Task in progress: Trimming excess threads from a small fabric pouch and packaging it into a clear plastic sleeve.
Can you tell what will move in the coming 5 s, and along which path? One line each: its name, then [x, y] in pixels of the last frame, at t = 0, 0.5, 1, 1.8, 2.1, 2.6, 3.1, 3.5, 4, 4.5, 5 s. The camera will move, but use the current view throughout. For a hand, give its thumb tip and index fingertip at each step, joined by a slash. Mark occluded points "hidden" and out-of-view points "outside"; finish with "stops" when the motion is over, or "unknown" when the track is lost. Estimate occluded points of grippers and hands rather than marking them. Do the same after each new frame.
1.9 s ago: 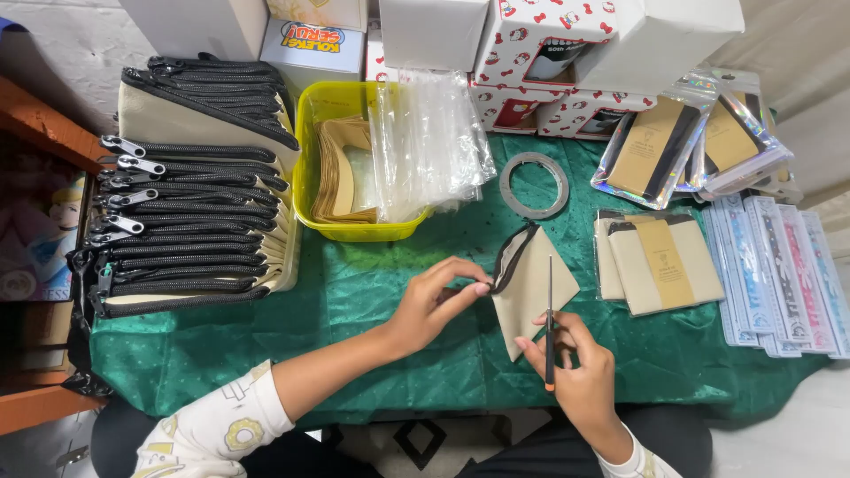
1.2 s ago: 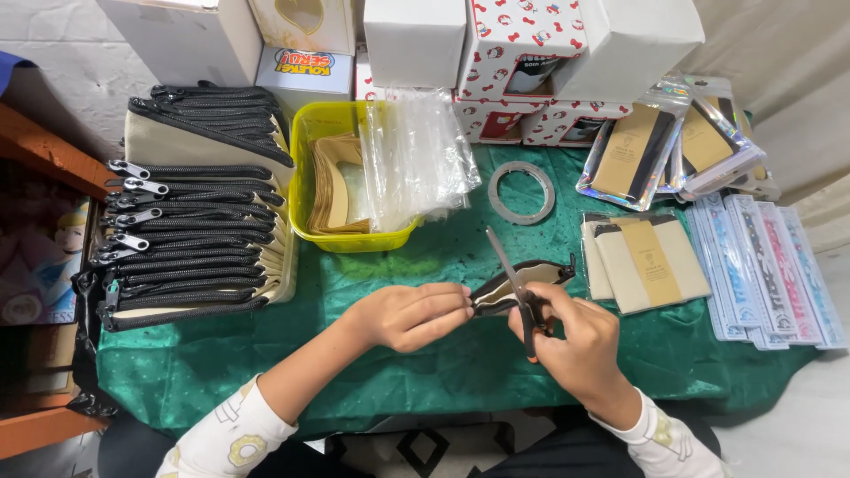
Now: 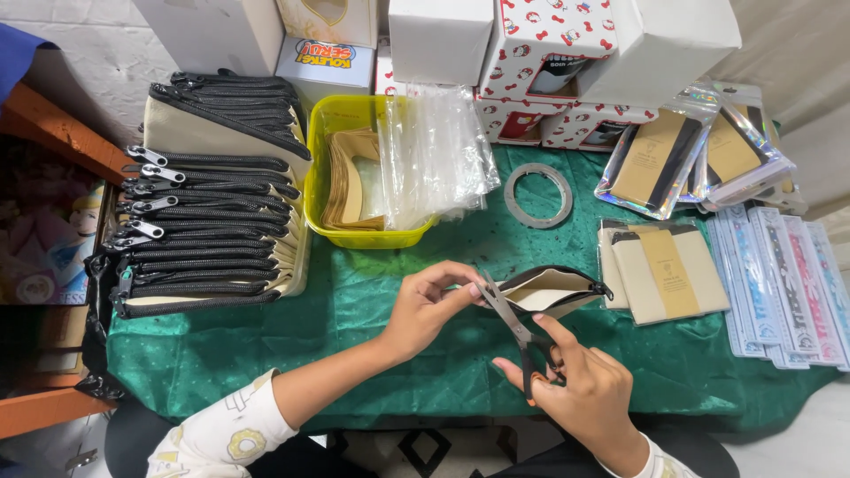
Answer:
black and orange scissors: [521, 333] [521, 333] [522, 334] [520, 333] [519, 333] [521, 333] [520, 333] [523, 332] [692, 309] [607, 287] [570, 293]
right hand: [500, 363]/[543, 319] [499, 359]/[545, 337] [499, 360]/[547, 341] [495, 361]/[546, 336] [493, 361]/[547, 337] [496, 359]/[548, 340] [493, 361]/[547, 339] [499, 357]/[548, 359] [678, 341]/[640, 305] [565, 299]/[600, 272] [564, 283]/[574, 274]

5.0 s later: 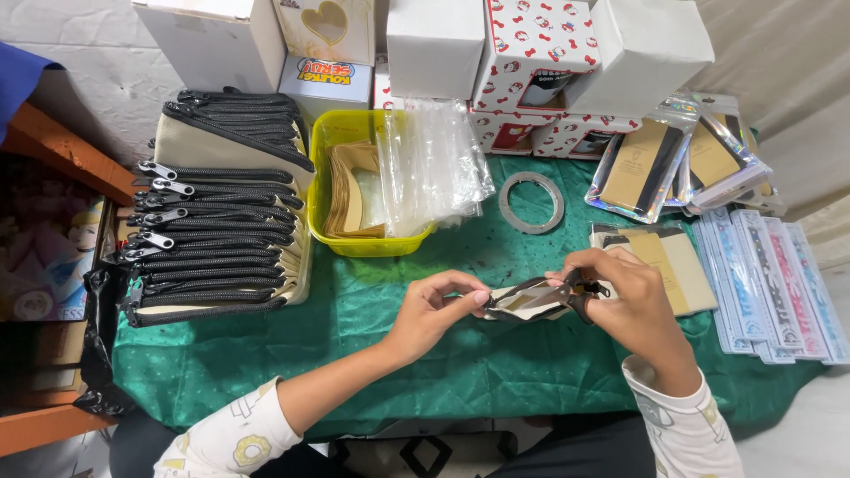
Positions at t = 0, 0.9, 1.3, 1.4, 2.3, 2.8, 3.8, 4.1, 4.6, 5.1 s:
black and orange scissors: [564, 295] [585, 306] [545, 328] [564, 325] [539, 331] [559, 345] [535, 348] [538, 341] [550, 347] [556, 328]
cream pouch with black zipper: [530, 301] [537, 293] [536, 271] [533, 271] [495, 248] [504, 258] [519, 262] [520, 263] [525, 270] [521, 261]
left hand: [485, 295]/[486, 288] [475, 286]/[487, 267] [476, 291]/[490, 278] [475, 290]/[491, 275] [465, 280]/[477, 262] [478, 291]/[483, 284] [477, 296]/[482, 293] [478, 298]/[480, 295] [481, 304]/[486, 300] [480, 300]/[482, 293]
right hand: [558, 286]/[567, 276] [577, 345]/[600, 332] [563, 354]/[587, 340] [561, 359]/[596, 341] [555, 364]/[565, 335] [569, 376]/[586, 350] [550, 378]/[552, 362] [551, 376]/[564, 344] [569, 376]/[574, 349] [570, 363]/[579, 350]

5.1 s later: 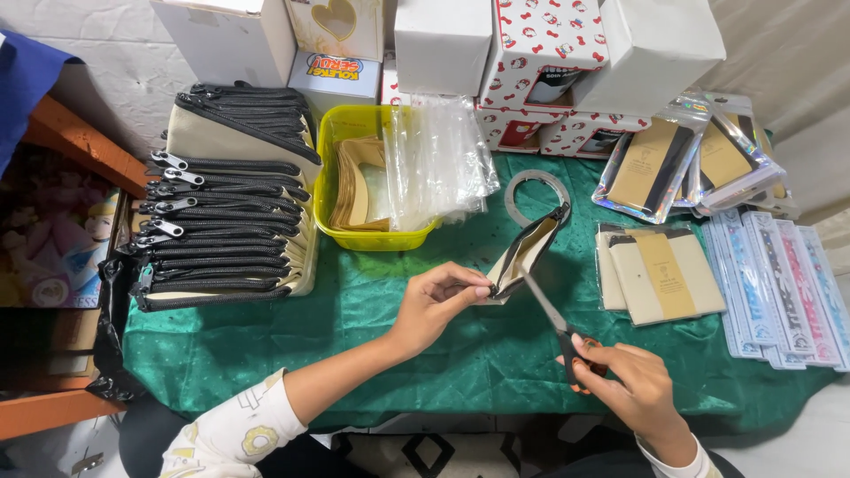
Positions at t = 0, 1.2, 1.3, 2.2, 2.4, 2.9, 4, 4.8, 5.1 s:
black and orange scissors: [559, 325] [549, 343] [549, 344] [553, 357] [553, 356] [537, 360] [538, 355] [540, 359] [546, 353]
cream pouch with black zipper: [525, 256] [526, 261] [527, 262] [535, 290] [537, 296] [530, 303] [526, 284] stops
left hand: [482, 294]/[485, 287] [480, 298]/[487, 295] [479, 297]/[486, 291] [487, 324]/[492, 321] [485, 321]/[492, 321] [475, 307]/[484, 309] [472, 293]/[483, 301] [478, 306]/[485, 311] [477, 304]/[485, 312]
right hand: [572, 360]/[582, 348] [567, 373]/[573, 342] [569, 374]/[572, 343] [576, 378]/[578, 352] [575, 382]/[576, 355] [557, 397]/[559, 357] [558, 391]/[556, 351] [560, 393]/[565, 358] [563, 388]/[567, 354]

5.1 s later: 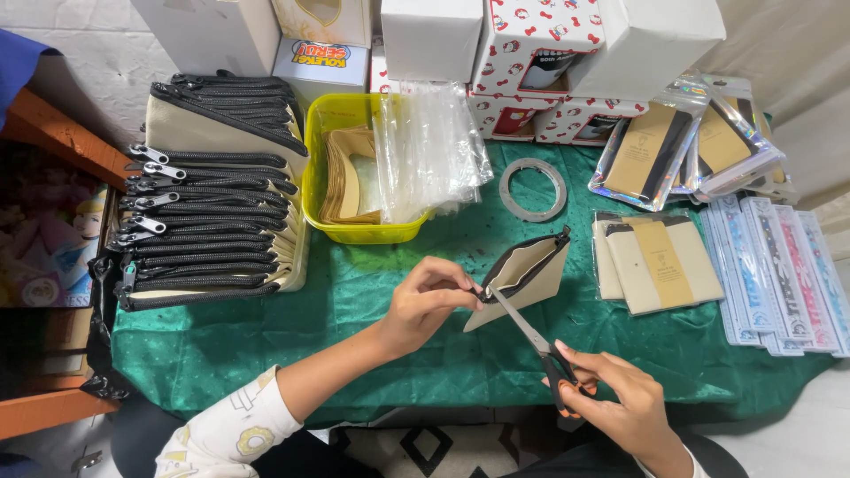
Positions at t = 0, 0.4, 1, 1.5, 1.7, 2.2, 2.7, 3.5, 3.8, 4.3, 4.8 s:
black and orange scissors: [542, 345] [537, 350] [540, 353] [538, 355] [537, 354] [535, 351] [533, 348] [564, 239] stops
cream pouch with black zipper: [523, 276] [522, 279] [522, 278] [521, 277] [522, 277] [524, 278] [523, 279] [504, 286] [505, 277] [516, 267] [514, 259]
left hand: [470, 298]/[478, 305] [476, 305]/[480, 309] [476, 306]/[480, 309] [474, 304]/[480, 308] [476, 305]/[480, 310] [480, 310]/[482, 315] [477, 306]/[482, 313] [444, 259]/[452, 260] [476, 284]/[469, 257] [491, 296]/[491, 286] [468, 273]/[450, 242]
right hand: [559, 380]/[563, 346] [558, 386]/[561, 348] [560, 385]/[564, 352] [559, 388]/[559, 356] [557, 386]/[558, 354] [557, 378]/[559, 348] [555, 371]/[555, 345] [588, 274]/[588, 263] [540, 283]/[557, 254] [565, 260]/[567, 243] [569, 263]/[571, 251]

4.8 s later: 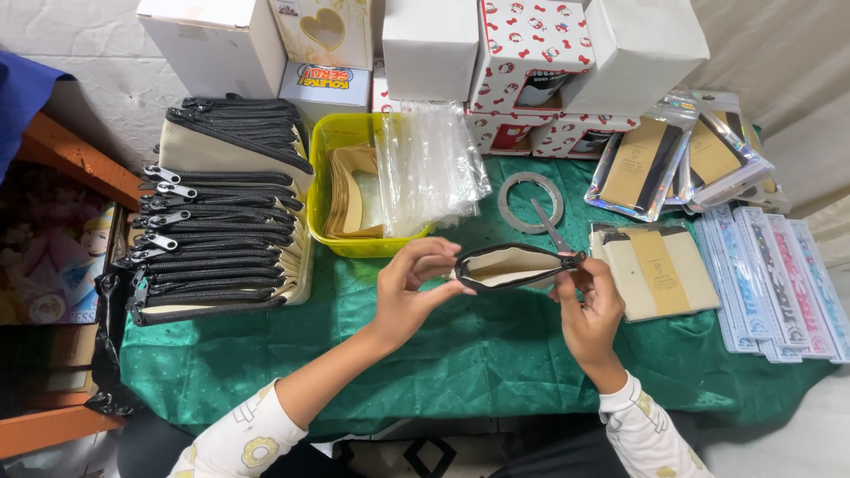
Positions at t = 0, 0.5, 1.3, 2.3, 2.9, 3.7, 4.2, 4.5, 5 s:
cream pouch with black zipper: [513, 270] [514, 271] [521, 272] [493, 272] [503, 271] [514, 295] [513, 267] [529, 280] [512, 284]
left hand: [468, 283]/[450, 254] [468, 280]/[467, 269] [470, 276]/[479, 275] [493, 324]/[486, 309] [489, 315]/[493, 308] [474, 284]/[474, 277] [487, 319]/[481, 308] [493, 345]/[497, 334] [497, 357]/[509, 311]
right hand: [566, 273]/[568, 261] [565, 274]/[569, 262] [574, 277]/[583, 257] [508, 321]/[520, 310] [506, 318]/[521, 317] [524, 345]/[542, 352] [483, 339]/[500, 330] [498, 339]/[500, 317] [529, 329]/[539, 325]

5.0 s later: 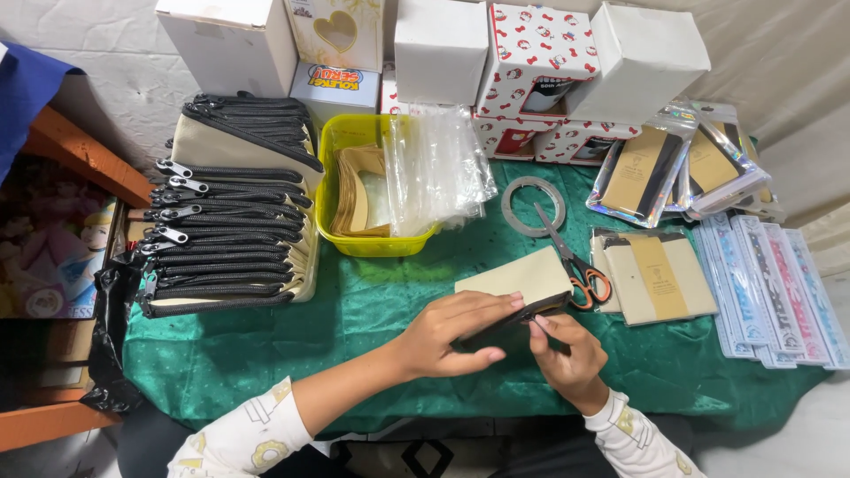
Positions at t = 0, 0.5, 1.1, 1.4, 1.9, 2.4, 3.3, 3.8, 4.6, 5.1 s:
cream pouch with black zipper: [518, 284] [481, 355] [501, 363] [500, 361] [518, 350] [513, 353] [510, 291] [485, 277] [486, 279] [507, 326]
left hand: [504, 355]/[517, 310] [487, 305]/[522, 284] [484, 308]/[497, 318] [484, 306]/[500, 327] [497, 334]/[504, 325] [493, 334]/[495, 327] [516, 330]/[516, 292] [493, 310]/[504, 307] [495, 315]/[503, 311] [492, 307]/[493, 282]
right hand: [533, 330]/[543, 326] [523, 332]/[520, 332] [525, 340]/[517, 342] [524, 352]/[520, 356] [532, 330]/[522, 331] [533, 327]/[524, 328] [528, 318]/[536, 314] [507, 313]/[518, 324] [550, 269]/[535, 282] [522, 295]/[522, 260]

